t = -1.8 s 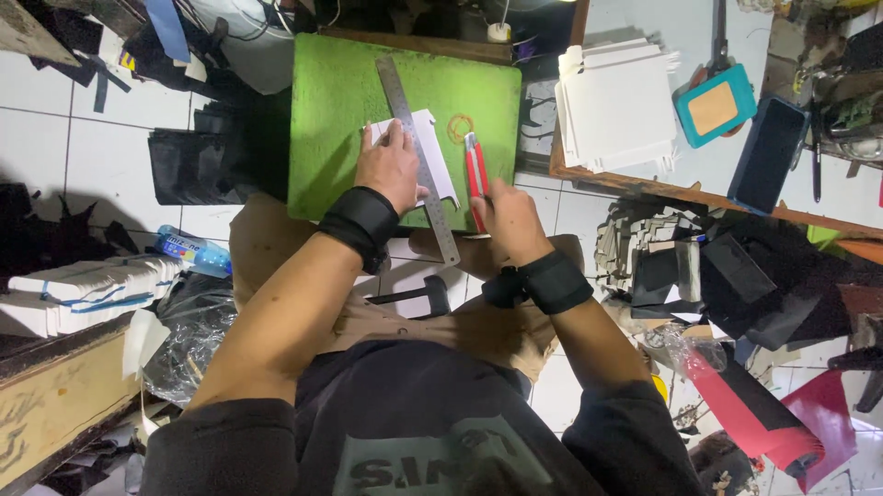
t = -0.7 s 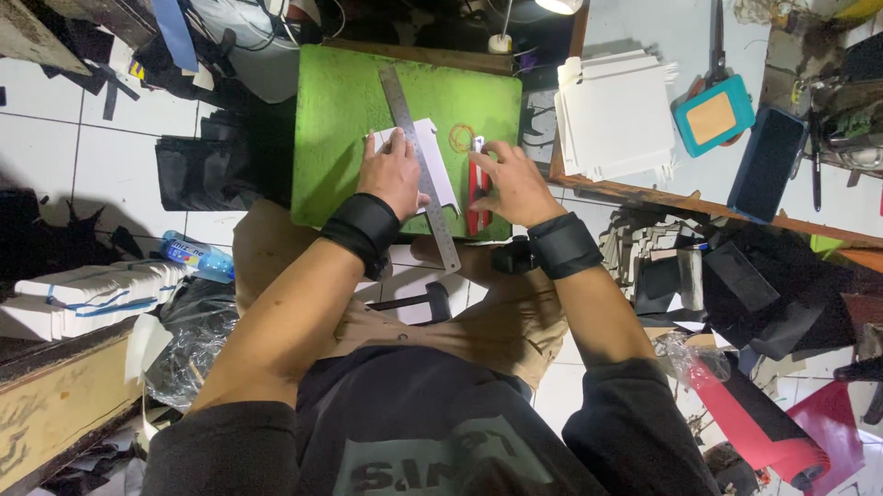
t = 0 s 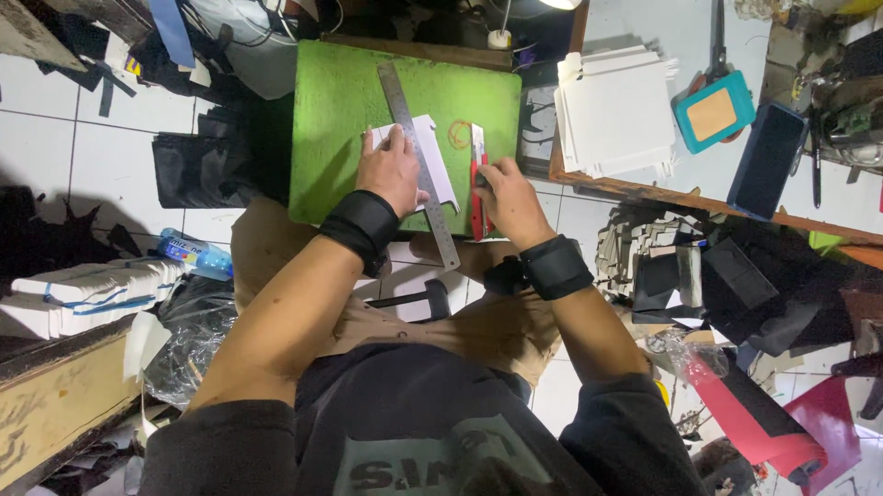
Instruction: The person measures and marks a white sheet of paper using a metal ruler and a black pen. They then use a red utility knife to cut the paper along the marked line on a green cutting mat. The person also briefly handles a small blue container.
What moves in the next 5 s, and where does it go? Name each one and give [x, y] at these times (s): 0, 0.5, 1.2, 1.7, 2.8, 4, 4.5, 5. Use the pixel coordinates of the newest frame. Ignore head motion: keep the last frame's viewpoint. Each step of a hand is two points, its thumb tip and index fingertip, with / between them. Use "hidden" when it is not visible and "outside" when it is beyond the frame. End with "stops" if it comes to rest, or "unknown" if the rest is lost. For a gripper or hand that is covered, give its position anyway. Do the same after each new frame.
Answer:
red utility knife: [479, 180] [477, 180] [475, 179] [474, 170] [431, 138] [445, 187] [456, 222] [432, 143]
left hand: [427, 200]/[403, 140] [424, 200]/[405, 145] [426, 199]/[406, 141] [425, 198]/[405, 139] [418, 164]/[411, 141] [422, 197]/[407, 145] stops
right hand: [480, 191]/[479, 169] [476, 185]/[485, 177] [475, 186]/[480, 177] [468, 196]/[490, 161] [445, 173]/[440, 124] [457, 224]/[452, 178] [480, 270]/[466, 222] [446, 179]/[441, 131]

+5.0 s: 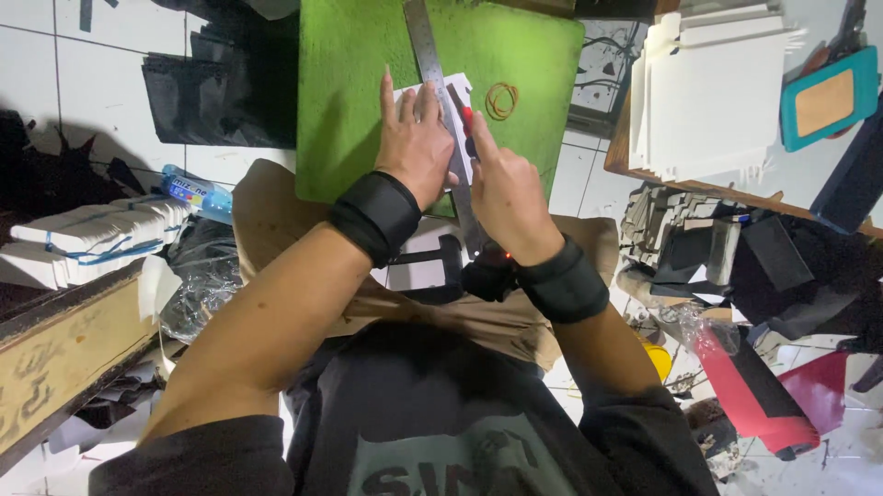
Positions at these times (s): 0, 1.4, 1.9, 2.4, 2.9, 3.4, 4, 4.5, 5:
red utility knife: [468, 124] [488, 219] [470, 117] [460, 113] [485, 211] [493, 148] [459, 116] [485, 225] [465, 109]
right hand: [480, 168]/[480, 110] [508, 272]/[497, 218] [484, 160]/[479, 98] [477, 151]/[465, 96] [501, 261]/[493, 209] [502, 195]/[506, 133] [475, 158]/[463, 101] [504, 275]/[496, 222] [479, 154]/[477, 93]

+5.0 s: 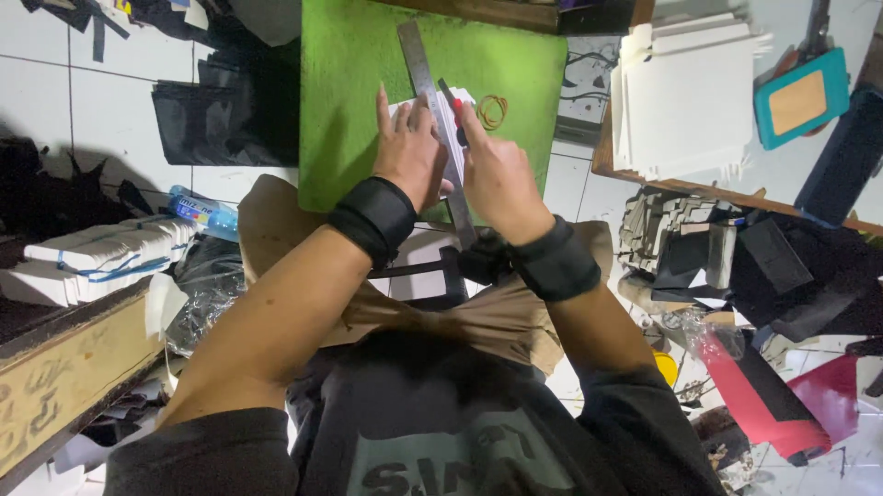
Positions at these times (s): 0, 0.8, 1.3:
red utility knife: [458, 114] [480, 230] [461, 122]
right hand: [473, 156]/[468, 99] [500, 276]/[488, 224] [475, 162]/[469, 105]

